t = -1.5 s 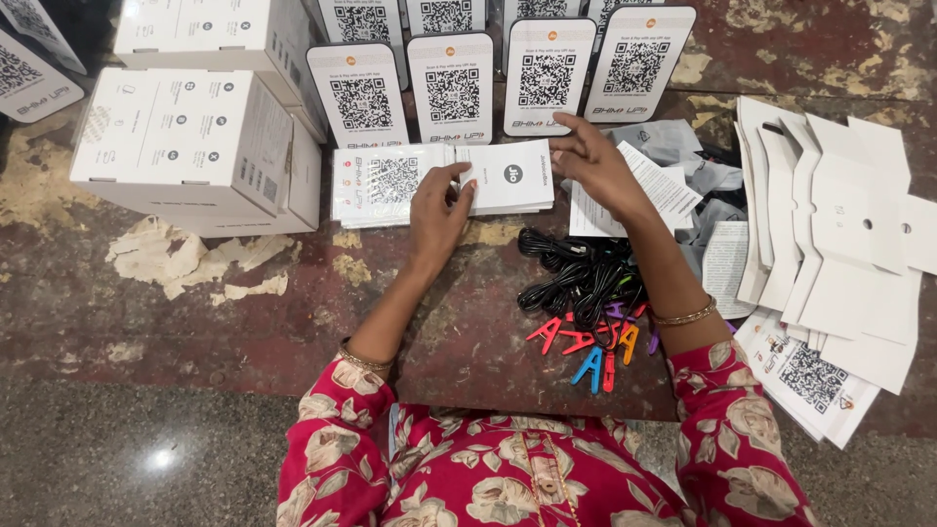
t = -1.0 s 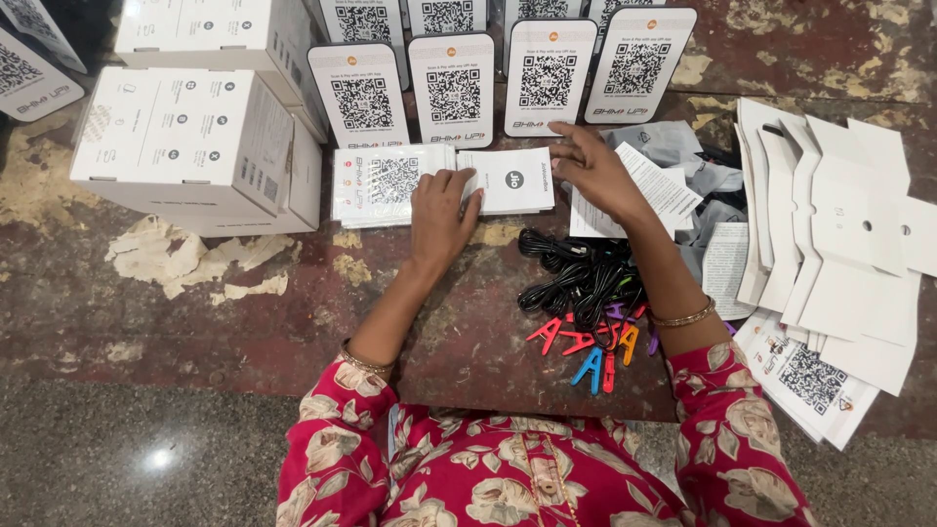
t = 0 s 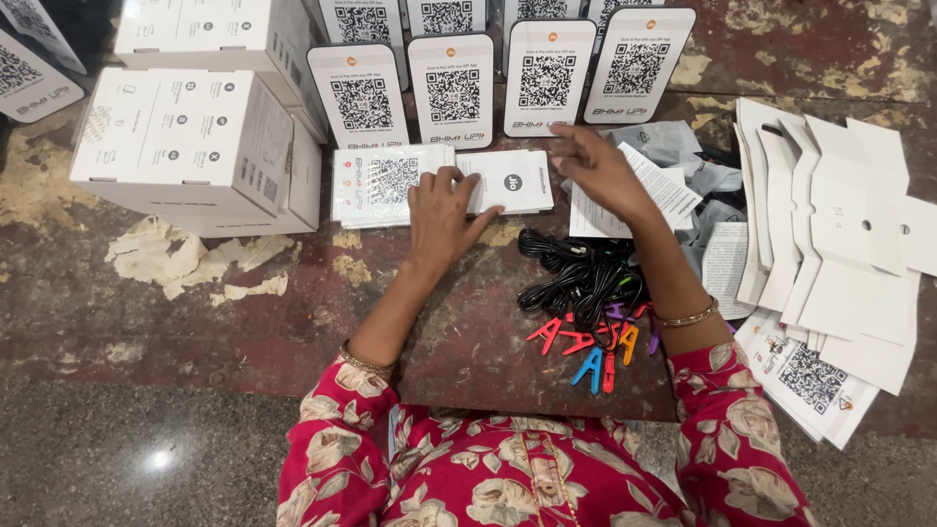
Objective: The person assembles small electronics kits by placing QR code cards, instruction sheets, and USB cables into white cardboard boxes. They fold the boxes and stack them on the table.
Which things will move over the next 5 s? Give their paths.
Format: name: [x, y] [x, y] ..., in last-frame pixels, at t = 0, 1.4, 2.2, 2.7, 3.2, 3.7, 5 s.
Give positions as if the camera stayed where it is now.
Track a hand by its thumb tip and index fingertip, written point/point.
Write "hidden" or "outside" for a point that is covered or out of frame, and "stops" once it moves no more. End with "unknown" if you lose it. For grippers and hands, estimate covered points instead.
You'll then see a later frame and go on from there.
folded white leaflet with small QR code: [654, 186] [510, 164] [506, 180] [506, 167] [504, 177] stops
folded white leaflet with small QR code: [603, 214] [603, 214] [603, 214] [603, 214] [603, 214] [603, 214] [622, 145]
left hand: [497, 212]/[472, 178] [461, 183]/[490, 189] [467, 178]/[480, 170] [465, 181]/[463, 163] [469, 193]/[468, 177] [470, 195]/[466, 180] [481, 193]/[476, 180]
right hand: [558, 162]/[552, 128] [510, 195]/[502, 196] [532, 162]/[528, 141] [547, 159]/[552, 124] [544, 171]/[543, 146] [546, 170]/[547, 148] [642, 109]/[646, 96]

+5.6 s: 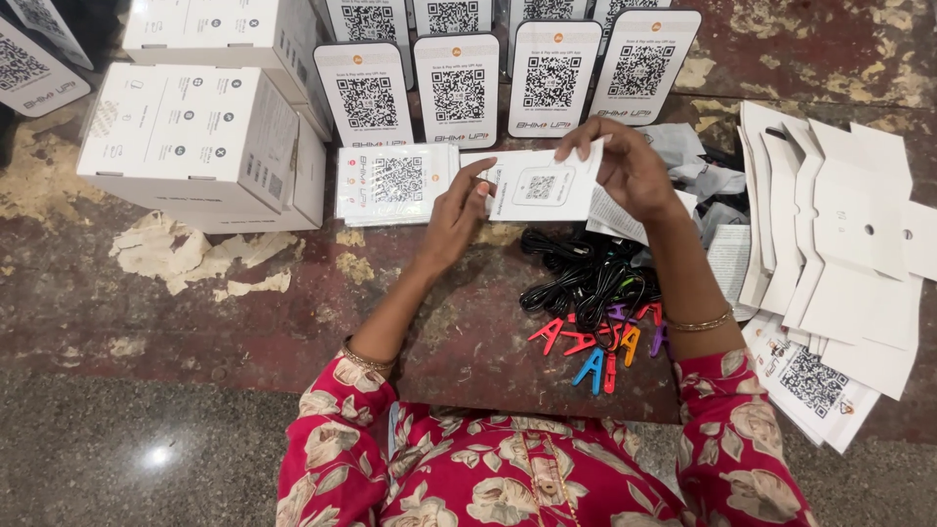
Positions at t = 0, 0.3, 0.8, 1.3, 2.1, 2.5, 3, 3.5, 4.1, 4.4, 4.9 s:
folded white leaflet with small QR code: [542, 186] [531, 185] [510, 173] [508, 172] [509, 183] stops
folded white leaflet with dense text: [624, 214] [624, 214] [624, 214] [624, 214] [624, 214] [624, 214] [629, 206] [628, 148] [535, 187] [526, 174] [515, 151]
left hand: [482, 188]/[490, 162] [492, 192]/[491, 164] [474, 181]/[470, 158] [472, 185]/[475, 170] [474, 189]/[467, 171] [477, 193]/[469, 173] [496, 206]/[485, 186] [497, 200]/[489, 183] [482, 186]/[486, 160] [477, 185]/[475, 158] [466, 178]/[451, 148]
right hand: [608, 132]/[590, 157] [560, 154]/[557, 148] [552, 165]/[552, 126] [554, 166]/[552, 143] [550, 175]/[549, 152] [554, 171]/[555, 150] [598, 204]/[591, 154] [654, 117]/[654, 102] [605, 137]/[594, 156] [564, 158]/[564, 119] [565, 151]/[561, 137]

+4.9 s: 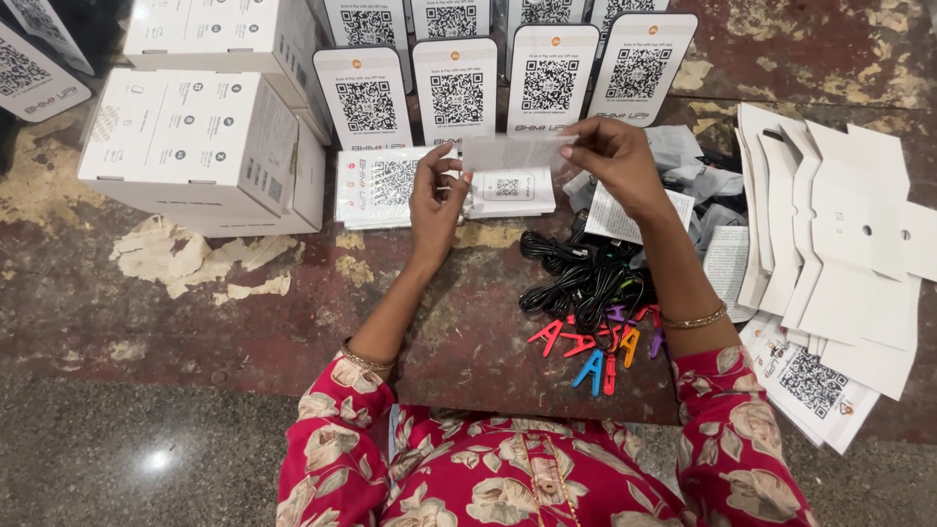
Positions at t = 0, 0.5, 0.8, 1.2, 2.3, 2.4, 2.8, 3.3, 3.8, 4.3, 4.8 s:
folded white leaflet with dense text: [515, 152] [518, 154] [516, 168] [510, 177] [511, 181] [511, 181] [511, 181] hidden hidden hidden hidden
folded white leaflet with round logo: [632, 214] [632, 214] [632, 214] [632, 214] [638, 218] [639, 217] [587, 131] [531, 188] [515, 173] stops
left hand: [466, 179]/[451, 149] [472, 180]/[471, 174] [474, 189]/[472, 176] [476, 193]/[471, 185] [502, 204]/[478, 192] [502, 204]/[480, 192] [491, 192]/[486, 172] [490, 192]/[486, 161] [470, 178]/[473, 167] stops
right hand: [566, 152]/[562, 138] [569, 142]/[566, 129] [561, 154]/[563, 130] [555, 169]/[555, 145] [618, 205]/[613, 165] [616, 192]/[616, 168] [635, 116]/[631, 122] [585, 130]/[573, 156] [551, 170]/[551, 129] [552, 170]/[552, 147] [550, 171]/[552, 150]

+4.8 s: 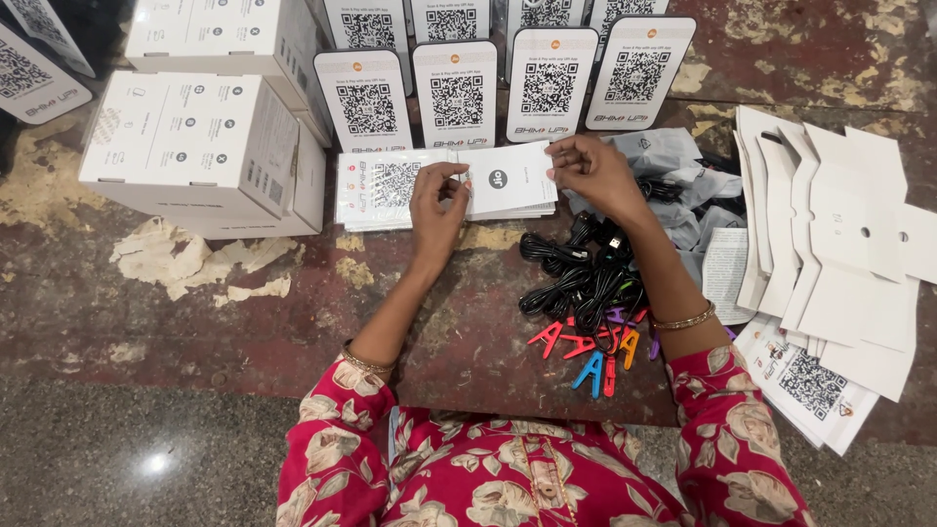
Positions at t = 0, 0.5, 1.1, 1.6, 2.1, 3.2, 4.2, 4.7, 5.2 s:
left hand: [468, 187]/[468, 172] [464, 191]/[466, 173] [463, 191]/[465, 175] [463, 192]/[467, 177] [497, 205]/[493, 193] [502, 217]/[497, 205] [517, 228]/[517, 212] [581, 291]/[583, 247] [598, 325]/[612, 279]
right hand: [548, 175]/[550, 155] [547, 178]/[547, 160] [548, 179]/[550, 159] [550, 177]/[551, 158] [554, 174]/[554, 155] [549, 175]/[549, 157] [658, 229]/[661, 207] [754, 229]/[768, 205] [724, 235]/[737, 210]

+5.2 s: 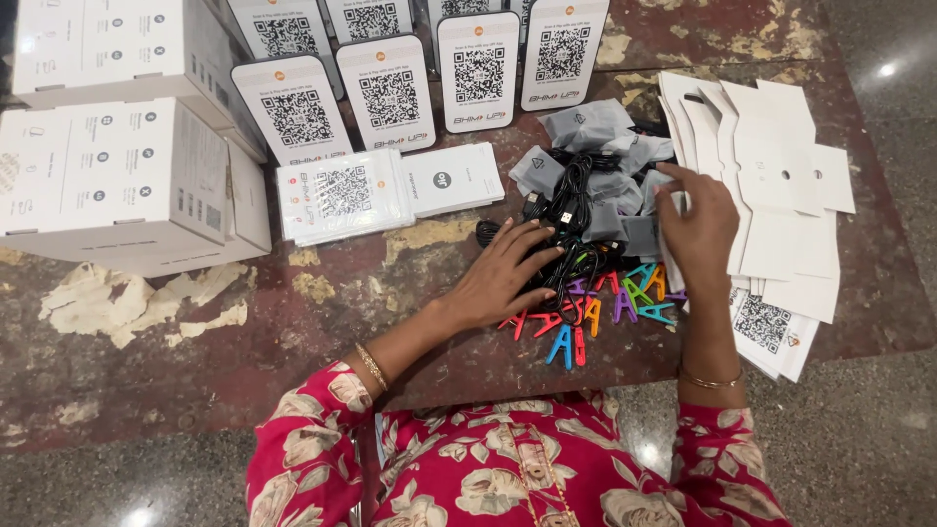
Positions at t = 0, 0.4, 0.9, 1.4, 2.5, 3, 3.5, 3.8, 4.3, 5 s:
folded white leaflet with round logo: [669, 242] [664, 231] [549, 194] [493, 162] [453, 171] [449, 172] [427, 171] stops
bunch of QR code cards: [761, 324] [761, 324] [761, 324] [761, 324] [761, 324] [761, 324] [761, 324] [761, 324] [736, 308] [639, 207]
left hand: [552, 294]/[559, 248] [540, 269]/[541, 224] [511, 242]/[503, 190] [452, 186]/[455, 169] [423, 187]/[420, 178] [427, 186]/[420, 167] [429, 187]/[423, 170] [433, 191]/[429, 172] [433, 195]/[431, 180] [445, 190]/[447, 179]
right hand: [655, 192]/[663, 166] [637, 217]/[664, 182] [585, 221]/[597, 181] [541, 183]/[542, 142] [492, 185]/[497, 149] [498, 183]/[498, 150] [592, 223]/[597, 196] [699, 299]/[750, 278] [688, 318]/[711, 288] [693, 178]/[705, 167]

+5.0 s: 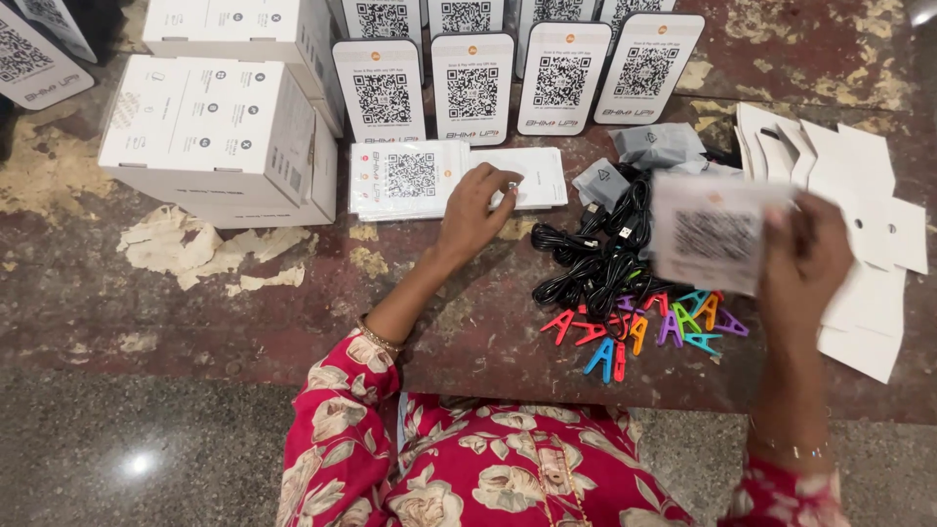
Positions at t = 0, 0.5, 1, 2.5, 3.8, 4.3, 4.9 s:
bunch of QR code cards: [717, 236] [579, 175] [551, 228] [460, 203] [405, 177] stops
left hand: [513, 190]/[516, 181] [515, 193]/[523, 178] [524, 201]/[532, 216] [408, 217]/[390, 178] [387, 199]/[351, 161] [392, 197]/[358, 157] [495, 208]/[488, 157]
right hand: [776, 215]/[789, 206] [627, 136]/[626, 122] [585, 182]/[599, 128] [520, 211]/[523, 158] [452, 195]/[453, 141] [477, 193]/[474, 144] [586, 190]/[585, 150]

